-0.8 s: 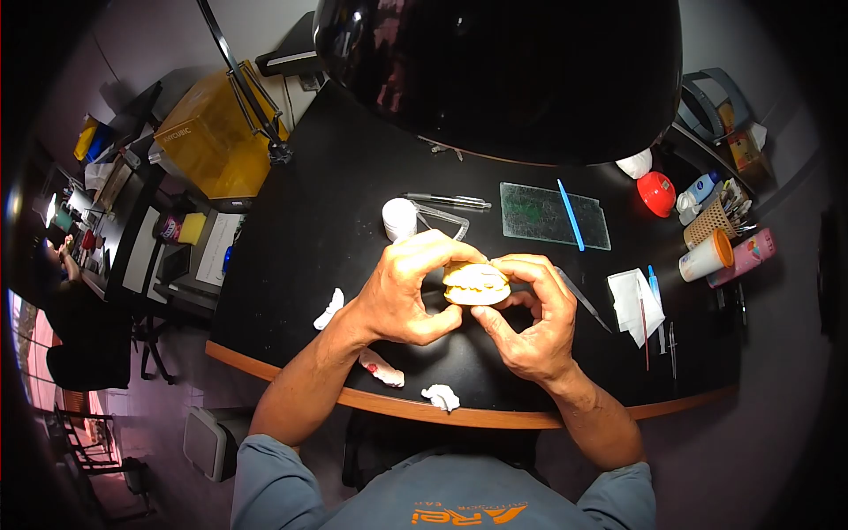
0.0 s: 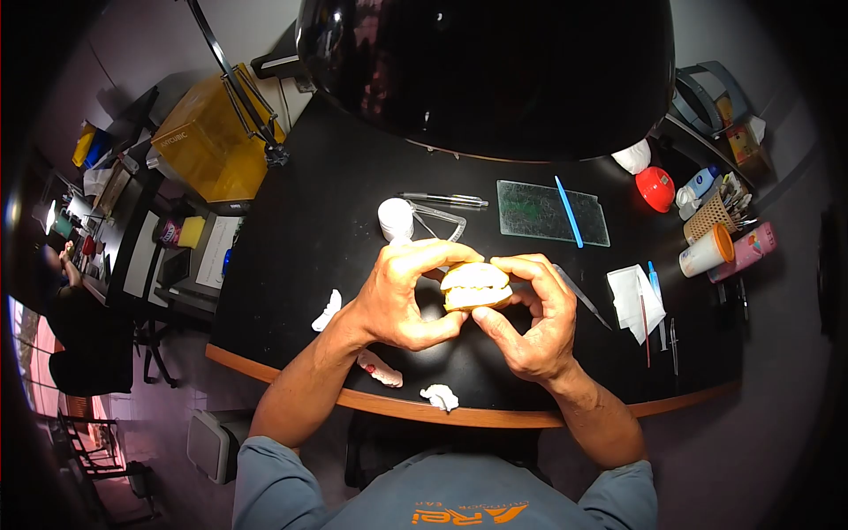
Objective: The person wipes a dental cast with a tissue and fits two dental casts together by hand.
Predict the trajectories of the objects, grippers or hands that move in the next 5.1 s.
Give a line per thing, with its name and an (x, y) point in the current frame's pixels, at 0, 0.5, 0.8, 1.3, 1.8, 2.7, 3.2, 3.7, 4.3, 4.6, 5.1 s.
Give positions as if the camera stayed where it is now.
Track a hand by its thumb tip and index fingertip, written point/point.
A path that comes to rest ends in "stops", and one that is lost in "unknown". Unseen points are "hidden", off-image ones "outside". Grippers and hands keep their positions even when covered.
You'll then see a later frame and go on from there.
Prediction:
yellow upper dental cast: (474, 276) (475, 276) (474, 276) (474, 276) (474, 276) (473, 272) (460, 266) (458, 270) (457, 269) (457, 269) (481, 271)
yellow lower dental cast: (477, 298) (478, 298) (477, 298) (476, 299) (477, 299) (481, 293) (475, 289) (505, 255) (525, 240) (525, 243) (542, 263)
left hand: (456, 311)/(476, 258) (454, 308)/(476, 259) (453, 308)/(476, 260) (454, 307)/(475, 260) (453, 307)/(475, 260) (463, 303)/(474, 253) (447, 246)/(467, 252) (440, 244)/(472, 249) (438, 243)/(475, 252) (434, 243)/(472, 250) (463, 272)/(482, 241)
right hand: (476, 310)/(495, 265) (476, 310)/(494, 266) (476, 310)/(495, 267) (476, 309)/(494, 267) (477, 310)/(494, 266) (481, 308)/(496, 259) (473, 310)/(491, 251) (510, 291)/(523, 234) (560, 263)/(524, 229) (559, 268)/(516, 228) (562, 284)/(528, 229)

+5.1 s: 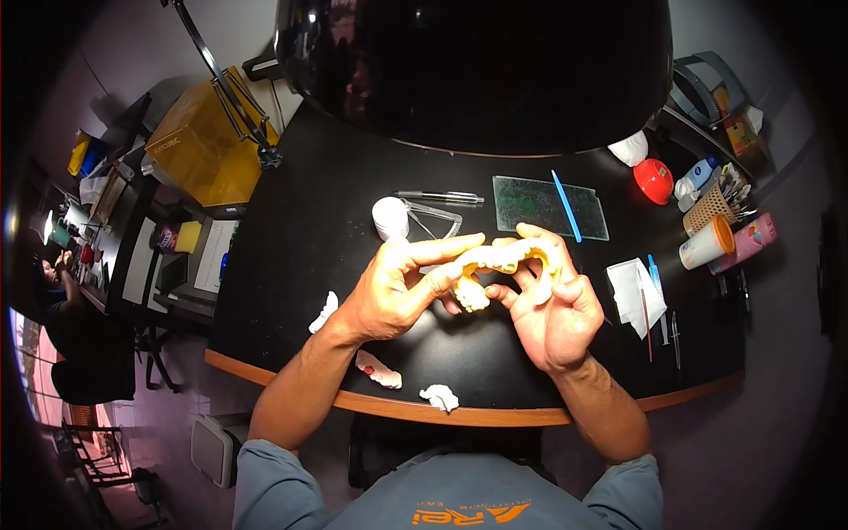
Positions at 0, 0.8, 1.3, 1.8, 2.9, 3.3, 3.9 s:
yellow upper dental cast: (477, 269) (481, 274) (485, 274) (478, 281) (476, 285) (476, 284) (507, 257)
yellow lower dental cast: (539, 260) (544, 276) (555, 278) (549, 281) (546, 282) (547, 280) (572, 263)
left hand: (459, 271)/(478, 239) (464, 283)/(483, 246) (451, 258)/(459, 240) (432, 250)/(441, 253) (445, 257)/(435, 248) (438, 254)/(433, 246) (433, 250)/(433, 243)
right hand: (560, 280)/(524, 225) (504, 279)/(507, 252) (509, 273)/(517, 258) (502, 277)/(510, 262) (497, 280)/(506, 265) (500, 276)/(508, 262) (531, 249)/(538, 237)

